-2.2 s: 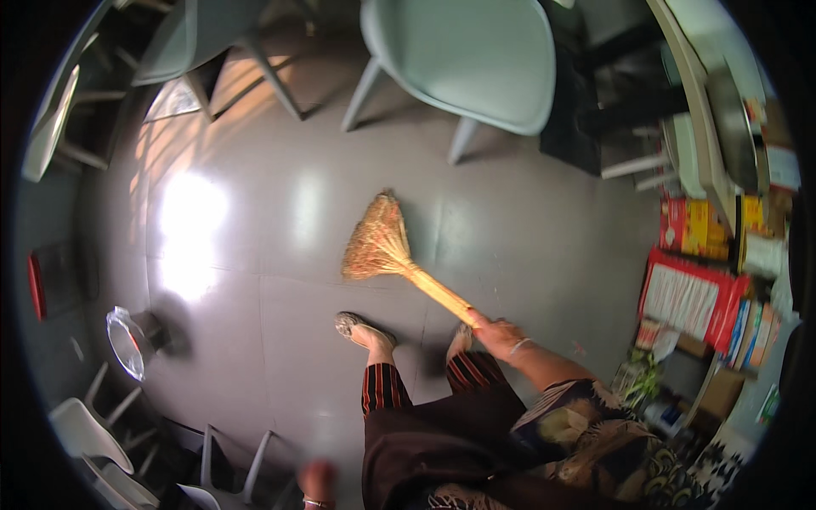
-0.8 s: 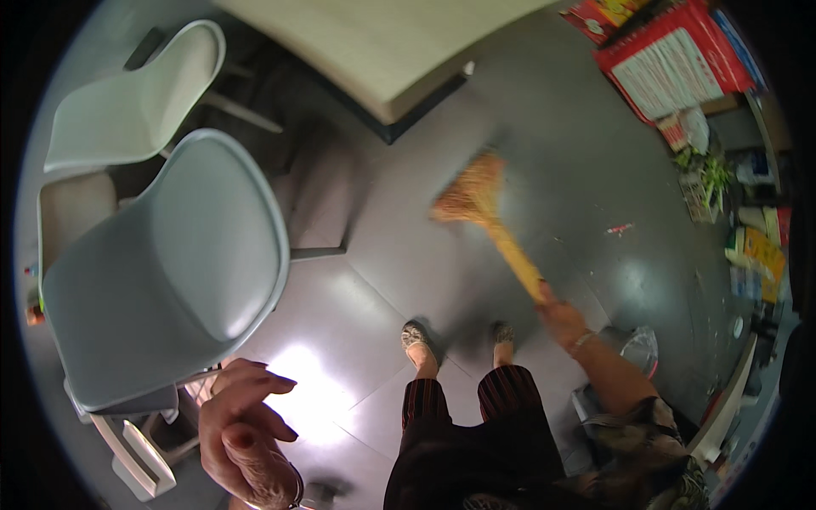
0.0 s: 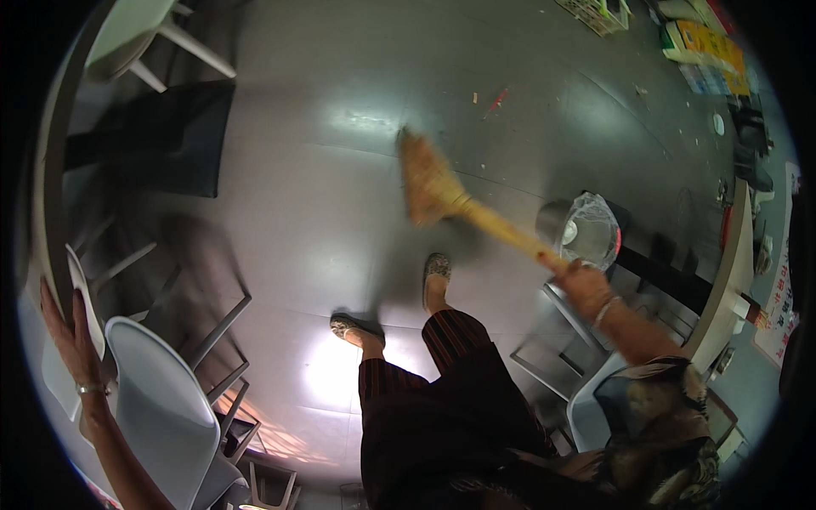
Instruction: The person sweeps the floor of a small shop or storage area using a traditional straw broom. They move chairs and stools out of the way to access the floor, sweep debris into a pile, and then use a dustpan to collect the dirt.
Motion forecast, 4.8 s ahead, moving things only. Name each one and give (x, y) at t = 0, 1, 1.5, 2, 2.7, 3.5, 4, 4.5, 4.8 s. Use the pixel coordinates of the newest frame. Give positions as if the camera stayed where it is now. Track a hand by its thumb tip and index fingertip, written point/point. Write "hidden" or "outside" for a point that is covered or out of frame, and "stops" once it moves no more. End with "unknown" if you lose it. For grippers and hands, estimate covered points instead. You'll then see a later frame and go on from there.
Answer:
straw broom: (462, 205) (518, 134) (383, 109) (533, 54) (331, 36) (223, 10) (485, 34) outside outside
thin red wrapper: (497, 101) (504, 89) (617, 56) stops
left hand: (70, 296)/(44, 275) (78, 318)/(47, 302) (66, 232)/(37, 202) unknown
right hand: (567, 274)/(549, 250) (598, 176)/(600, 168) (498, 163)/(485, 137) (586, 132)/(585, 104) (413, 61)/(410, 48) (259, 25)/(259, 25) (557, 85)/(555, 70) outside outside

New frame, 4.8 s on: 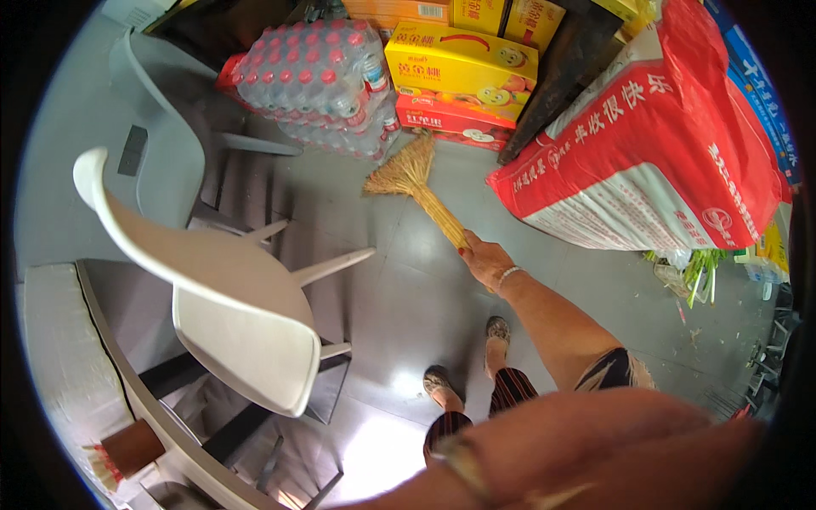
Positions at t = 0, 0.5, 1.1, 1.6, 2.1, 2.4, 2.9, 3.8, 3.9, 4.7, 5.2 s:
straw broom: (420, 191) (460, 246) (595, 338) (527, 333) (630, 328) (645, 315) (663, 317) (684, 334) (698, 347) (626, 424) (710, 381)
thin red wrapper: (682, 315) (682, 315) (682, 315) (682, 315) (682, 315) (682, 315) (682, 315) (682, 315) (700, 318) (705, 313) (705, 313)
left hand: outside/(608, 503) outside/(667, 466) unknown
right hand: (466, 257)/(470, 243) (511, 324)/(514, 304) (601, 414)/(610, 398) (556, 401)/(558, 383) (627, 405)/(633, 389) (643, 376)/(641, 372) (652, 379)/(648, 374) (677, 384)/(675, 382) (684, 387)/(683, 385) (634, 410)/(628, 410) (712, 363)/(703, 365)

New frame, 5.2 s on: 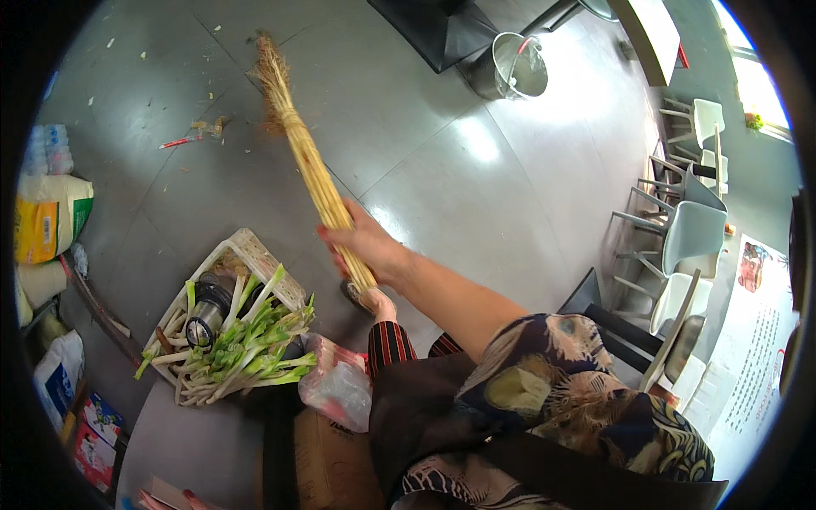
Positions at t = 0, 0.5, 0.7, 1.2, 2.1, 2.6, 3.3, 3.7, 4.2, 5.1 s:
straw broom: (300, 138) (365, 274) (297, 227) (259, 195) (451, 214) (548, 237) (405, 115) (312, 124) (408, 58) (248, 56)
left hand: (191, 491)/(143, 491) (189, 498)/(157, 491) (193, 500)/(171, 492) (193, 497)/(154, 492) (157, 487)/(136, 472) (145, 480)/(129, 477) (176, 480)/(138, 487) (196, 493)/(154, 498) (223, 501)/(179, 508) (228, 506)/outside
right hand: (328, 238)/(336, 224) (319, 322)/(321, 325) (241, 278)/(249, 280) (260, 237)/(260, 250) (428, 289)/(447, 266) (526, 295)/(539, 278) (425, 209)/(424, 179) (297, 185)/(313, 170) (396, 104)/(409, 95) (238, 82)/(246, 87)

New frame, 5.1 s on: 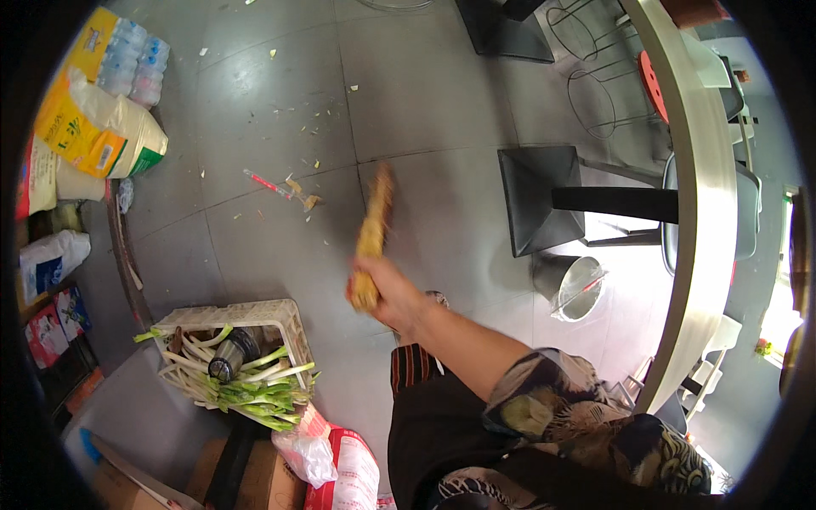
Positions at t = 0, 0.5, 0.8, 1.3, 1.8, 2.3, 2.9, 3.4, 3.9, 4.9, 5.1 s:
straw broom: (374, 229) (468, 192) (354, 122) (347, 83) (296, 126) (339, 260) (255, 86) (320, 184) (359, 160) (432, 205) (437, 206)
thin red wrapper: (267, 184) (267, 184) (267, 184) (267, 184) (267, 184) (267, 184) (207, 116) (208, 98) stops
left hand: (207, 505)/(172, 502) (219, 503)/(181, 504) outside outside outside outside outside unknown
right hand: (355, 259)/(360, 263) (455, 226)/(459, 226) (334, 145)/(342, 148) (346, 106)/(353, 107) (404, 162)/(409, 142) (377, 194)/(371, 182) (311, 30)/(305, 18) (376, 114)/(359, 110) (466, 139)/(456, 123) (525, 235)/(517, 210) (526, 235)/(518, 212)

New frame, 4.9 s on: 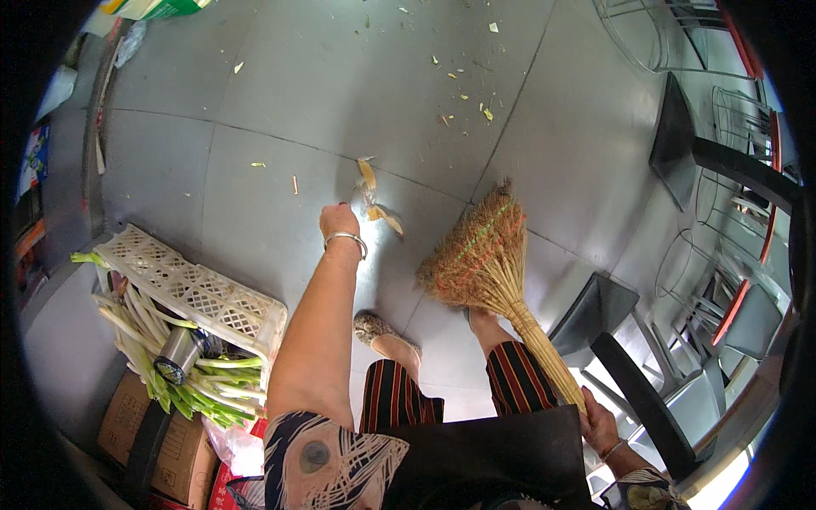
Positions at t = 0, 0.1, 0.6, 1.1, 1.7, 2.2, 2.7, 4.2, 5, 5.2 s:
straw broom: (513, 306) (515, 308) (515, 308) (481, 89) (491, 36) (517, 106) (337, 316) (290, 26) (141, 188) (110, 164)
tan scrap of peel: (374, 201) (374, 199) (407, 134) outside stops
left hand: (352, 197)/(349, 209) (367, 205)/(356, 219) (383, 158)/(383, 165) (309, 251)/(308, 242) (367, 489)/(362, 480) (369, 485)/(365, 475) (391, 493)/(386, 486) (441, 486)/(433, 471) outside/(138, 495) unknown
right hand: (576, 415)/(586, 387) (576, 414)/(585, 387) (575, 414)/(584, 387) (524, 273)/(533, 239) (516, 214)/(517, 187) (516, 257)/(521, 224) (394, 423)/(402, 385) outside (173, 115)/(175, 107) (130, 94)/(133, 89)

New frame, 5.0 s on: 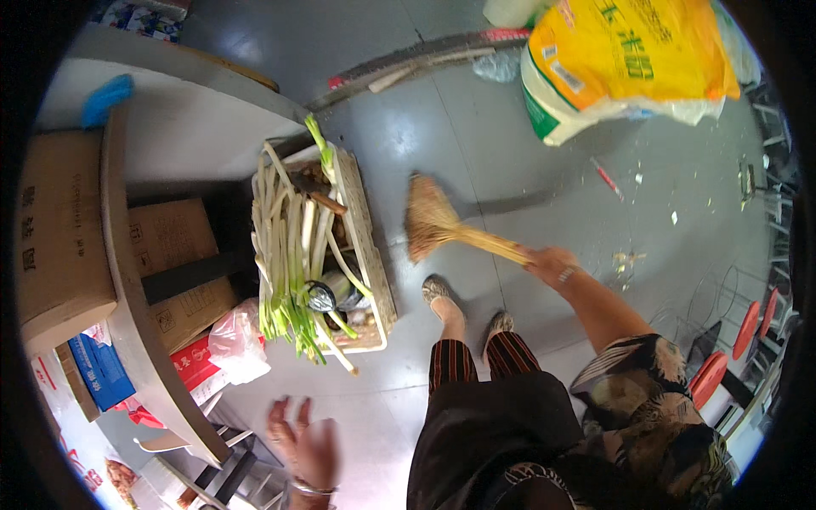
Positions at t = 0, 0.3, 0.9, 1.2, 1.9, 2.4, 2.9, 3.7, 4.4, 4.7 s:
straw broom: (456, 231) (467, 201) (431, 130) (365, 109) (352, 103) (452, 117) (414, 110) (487, 101) (472, 115) (476, 161)
crumpled clear plastic bag: (497, 65) (497, 65) (497, 65) (497, 65) (497, 65) (497, 65) (497, 65) (497, 65) (497, 65) (473, 186)
left hand: (328, 422)/(305, 400) (192, 371)/(165, 338) (155, 303)/(124, 265) (155, 313)/(122, 275) (160, 327)/(128, 282) (155, 324)/(128, 283) (156, 302)/(123, 271) (158, 292)/(122, 261) (162, 293)/(120, 261) (145, 300)/(122, 266)
right hand: (526, 268)/(522, 252) (543, 262)/(536, 238) (518, 132)/(503, 122) (422, 81)/(415, 82) (414, 71)/(404, 73) (531, 114)/(524, 113) (494, 115)/(491, 111) (540, 143)/(542, 141) (523, 183)/(524, 169) (529, 217)/(532, 204)

